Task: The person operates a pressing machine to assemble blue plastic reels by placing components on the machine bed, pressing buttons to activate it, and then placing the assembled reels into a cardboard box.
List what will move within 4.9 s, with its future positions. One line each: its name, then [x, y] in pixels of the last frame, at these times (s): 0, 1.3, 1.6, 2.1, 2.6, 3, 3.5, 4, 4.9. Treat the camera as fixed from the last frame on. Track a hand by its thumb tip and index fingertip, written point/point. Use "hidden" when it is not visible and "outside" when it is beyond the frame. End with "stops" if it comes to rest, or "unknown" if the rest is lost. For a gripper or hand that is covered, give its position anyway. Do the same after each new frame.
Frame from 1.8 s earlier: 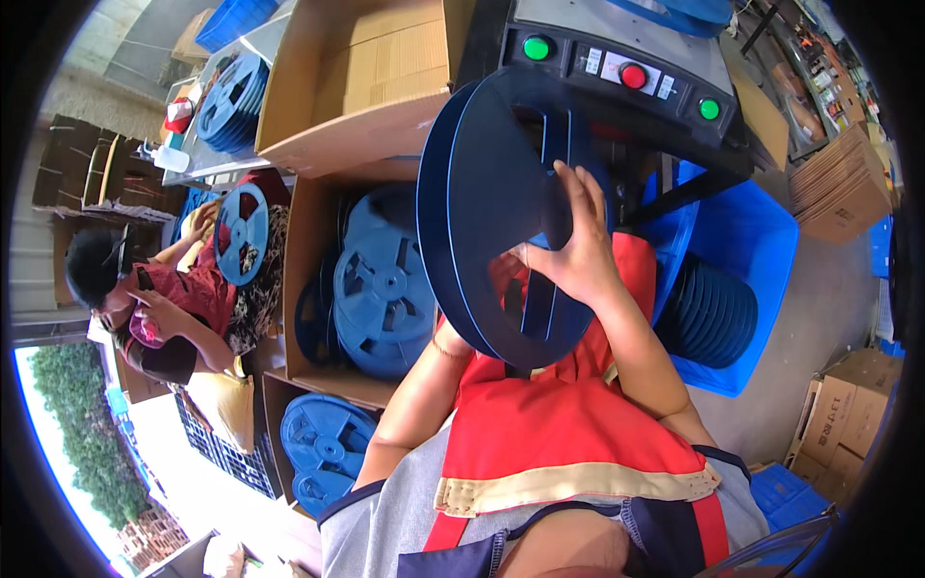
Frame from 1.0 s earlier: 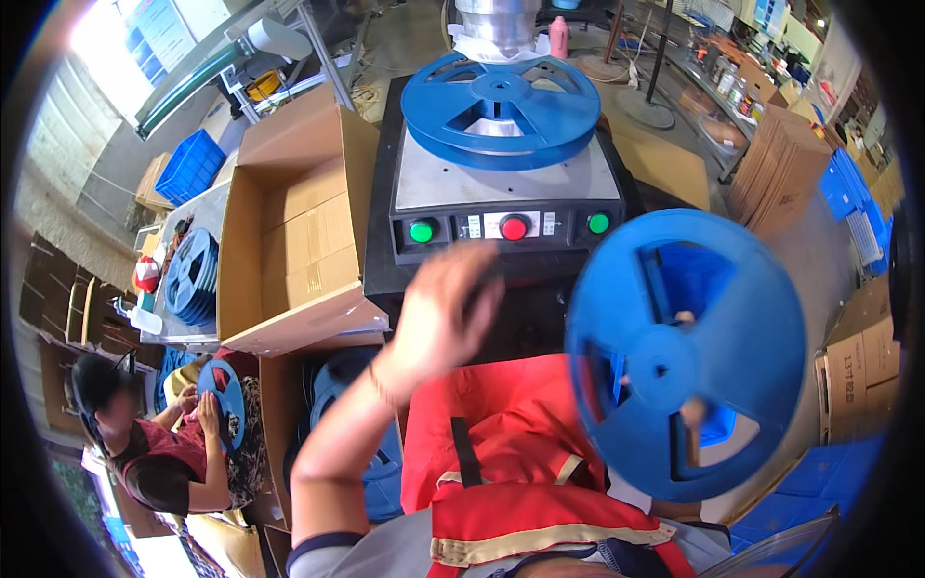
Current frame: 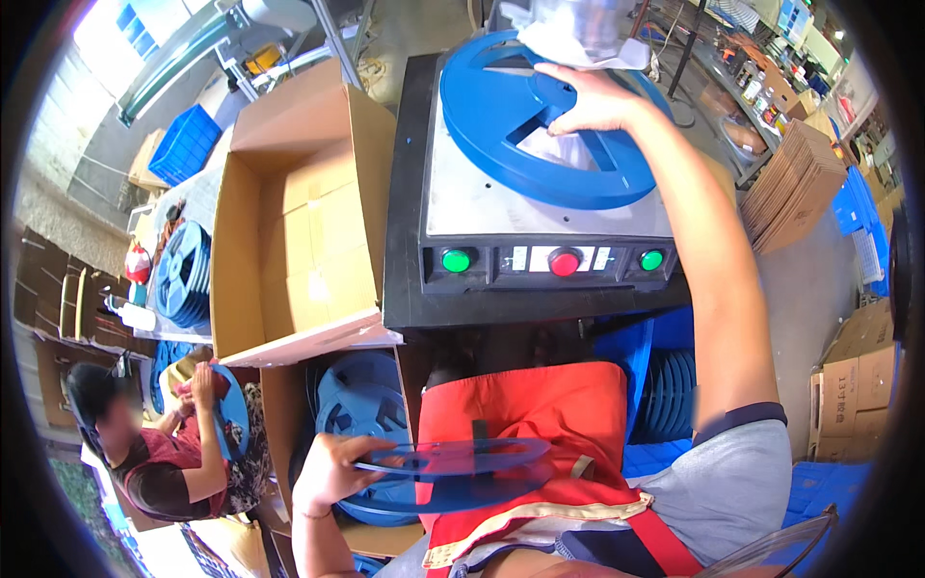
blue plastic reel: [441, 477] [478, 417] [472, 474] [505, 368] [410, 480] [532, 439] [726, 394] [675, 356] hidden
left hand: [385, 472]/[388, 446] [470, 370]/[467, 349] [426, 387]/[426, 391] [339, 410]/[400, 394] [443, 434]/[443, 417] [491, 439]/[497, 421] [407, 449]/[412, 442] [388, 495]/[390, 492] [337, 469]/[333, 470]
right hand: [558, 133]/[535, 64] [585, 336]/[593, 295] [630, 392]/[557, 389] [649, 373]/[611, 391] [484, 555]/[477, 545] [602, 510]/[605, 499] [727, 420]/[716, 419] [677, 380]/[669, 386] [660, 402]/[660, 405]

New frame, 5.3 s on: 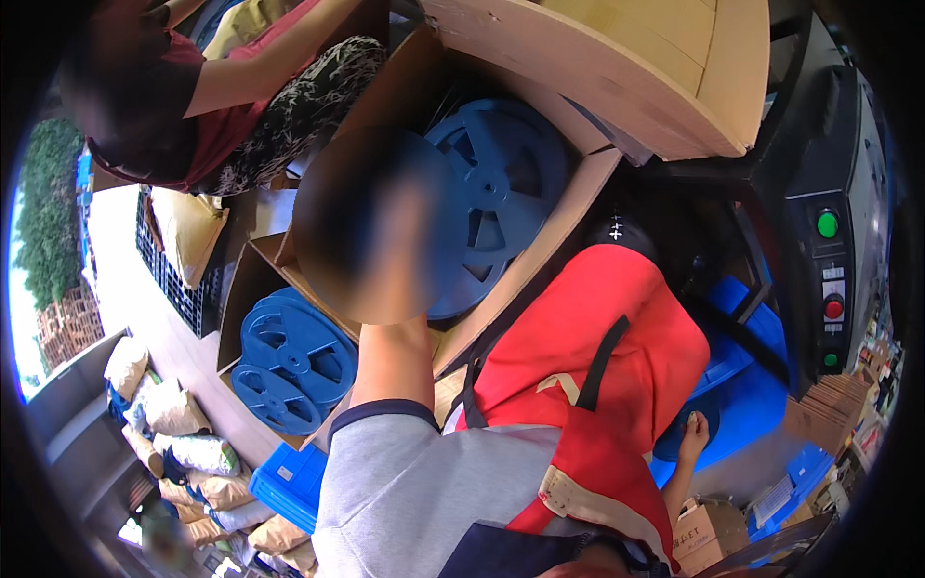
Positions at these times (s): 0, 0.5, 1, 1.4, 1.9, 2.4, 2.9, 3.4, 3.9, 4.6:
blue plastic reel half: [470, 195] [473, 210] [673, 360] [606, 305] [591, 299] [589, 295] [631, 300] [715, 366] [733, 445] [731, 437]
blue plastic reel half: hidden [481, 197] [682, 368] [690, 406] [657, 398] [655, 397] [649, 395] [706, 428] [749, 470] [744, 466]
left hand: [424, 180]/[405, 189] [339, 248]/[358, 237] [604, 356]/[595, 344] [568, 218]/[551, 239] [598, 305]/[613, 255] [575, 327]/[601, 249] [601, 336]/[643, 258] [688, 424]/[717, 302] [719, 488]/[757, 373] [713, 486]/[756, 379]
right hand: [695, 417]/[696, 412] [694, 353]/[701, 340] [638, 393]/[718, 349] [671, 424]/[714, 390] [646, 427]/[684, 377] [664, 398]/[686, 377] [658, 390]/[675, 387] [690, 431]/[732, 405] [716, 470]/[771, 376] [709, 484]/[773, 392]

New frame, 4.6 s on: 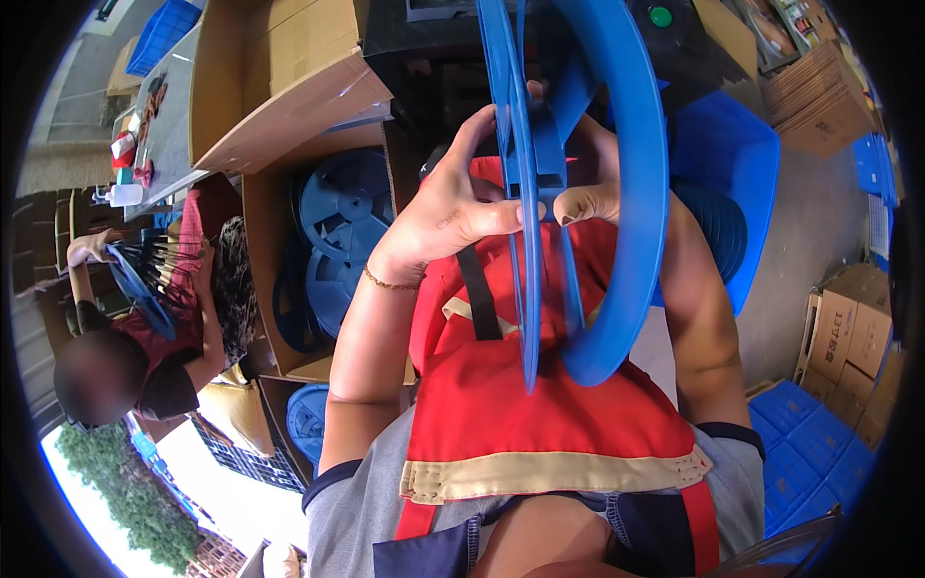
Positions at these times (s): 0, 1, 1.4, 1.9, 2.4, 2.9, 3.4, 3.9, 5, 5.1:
blue plastic reel: outside outside outside outside outside [424, 216] [483, 150] [495, 144] [702, 211] [714, 213]
blue plastic reel half: [516, 166] [568, 161] [548, 165] [739, 181] [748, 36] outside outside outside outside outside
blue plastic reel half: [607, 166] [601, 174] [570, 150] [775, 179] [784, 36] outside outside outside outside outside
left hand: [539, 216]/[497, 111] [581, 228]/[484, 115] [597, 227]/[582, 124] [666, 187]/[698, 101] outside [346, 204]/[339, 195] [453, 108]/[463, 90] [487, 78]/outside [605, 30]/outside [572, 58]/[542, 20]
right hand: [551, 221]/[535, 93] [585, 179]/[533, 134] [567, 187]/[557, 98] [687, 225]/[723, 147] [772, 79]/[788, 21] outside outside outside [773, 273]/[763, 263] [775, 272]/[766, 265]

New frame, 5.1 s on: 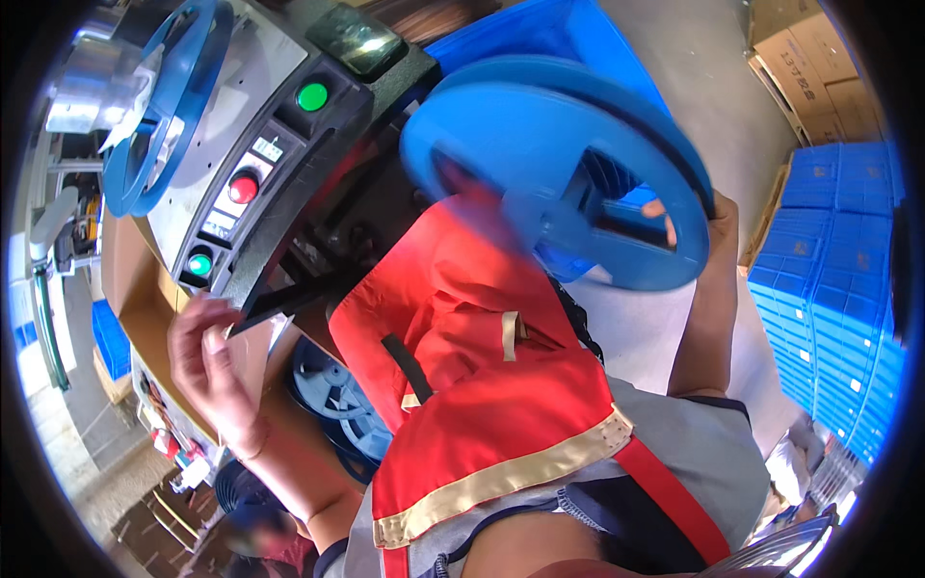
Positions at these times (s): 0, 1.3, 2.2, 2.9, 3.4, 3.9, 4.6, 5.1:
blue plastic reel half: hidden [381, 418] [345, 405] [271, 371] [349, 416] [365, 381] [298, 441] [305, 438]
blue plastic reel half: hidden hidden [345, 401] [288, 352] [387, 348] [343, 403] [298, 411] [306, 410]
left hand: [260, 327]/[235, 292] [399, 406]/[394, 406] [351, 426]/[353, 435] [349, 479]/[319, 465] [230, 382]/[244, 383] [360, 408]/[345, 389] [325, 456]/[260, 407] [332, 457]/[276, 396]
right hand: [664, 188]/[651, 183] [559, 150]/[560, 150] [452, 226]/[450, 220] [317, 384]/[276, 283] [405, 370]/[364, 291] [359, 447]/[296, 403] [331, 453]/[267, 389] [329, 454]/[278, 373]

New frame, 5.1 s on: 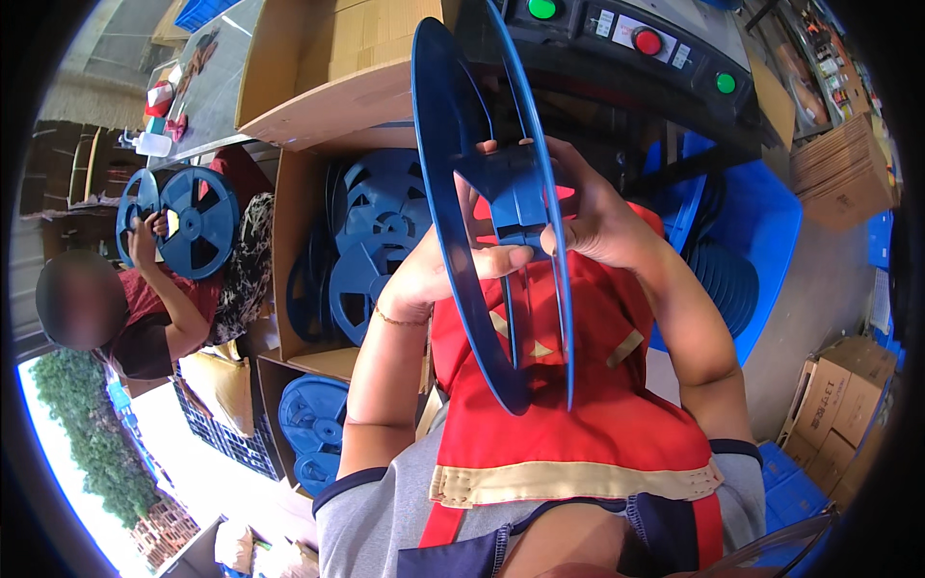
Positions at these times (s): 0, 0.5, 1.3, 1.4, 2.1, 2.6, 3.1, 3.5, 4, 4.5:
blue plastic reel half: outside outside outside outside outside outside outside [739, 42] [548, 230] [581, 130]
blue plastic reel half: outside outside outside outside outside outside outside [720, 11] [559, 184] [587, 102]
blue plastic reel half: [470, 214] [475, 217] [522, 209] [564, 210] [650, 218] [789, 257] [798, 241] [809, 209] outside outside
blue plastic reel half: [542, 195] [540, 203] [598, 207] [629, 208] [702, 237] [812, 286] [815, 277] [834, 224] outside outside
left hand: [534, 260]/[491, 150] [536, 265]/[491, 154] [547, 293]/[509, 148] [563, 270]/[509, 147] [619, 294]/[627, 209] [583, 133]/[573, 85] outside outside [462, 195]/[475, 169] [525, 124]/[547, 88]
right hand: [537, 254]/[525, 141] [530, 270]/[526, 150] [548, 296]/[559, 157] [562, 295]/[565, 158] [658, 269]/[711, 189] [796, 271]/[798, 240] [804, 260]/[825, 263] [805, 226]/[850, 216] outside outside

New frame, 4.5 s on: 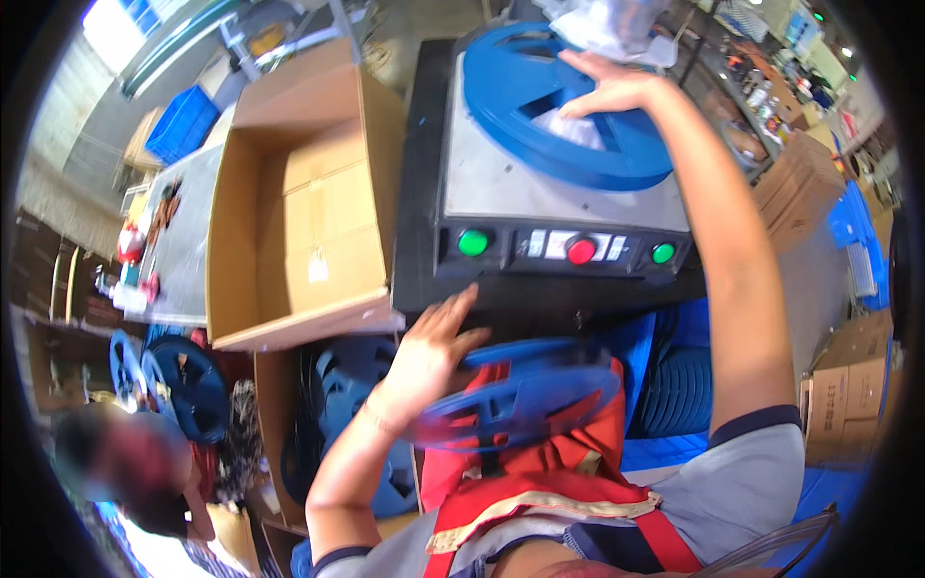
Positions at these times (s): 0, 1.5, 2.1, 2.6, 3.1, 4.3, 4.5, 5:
blue plastic reel half: [513, 405] [720, 374] [667, 364] hidden hidden hidden hidden hidden
blue plastic reel half: [517, 368] [734, 369] [681, 359] hidden hidden hidden hidden hidden
blue plastic reel half: [571, 123] [510, 115] hidden hidden hidden hidden hidden hidden
blue plastic reel half: [578, 90] [511, 78] hidden hidden hidden hidden hidden hidden
blue plastic reel half: [374, 470] [374, 470] [374, 470] [374, 470] [374, 470] [374, 470] [380, 471] [357, 444]
left hand: [469, 369]/[483, 334] [485, 422]/[480, 406] [398, 479]/[390, 478] [480, 459]/[484, 450] [501, 505]/[496, 501] [383, 461]/[367, 459] [348, 464]/[325, 462] [318, 453]/[314, 463]
right hand: [570, 118]/[563, 54] [735, 388]/[736, 386] [667, 377]/[684, 372] [498, 462]/[520, 444] [502, 509]/[492, 443] [524, 462]/[514, 463] [528, 454]/[519, 454] [532, 434]/[527, 434]

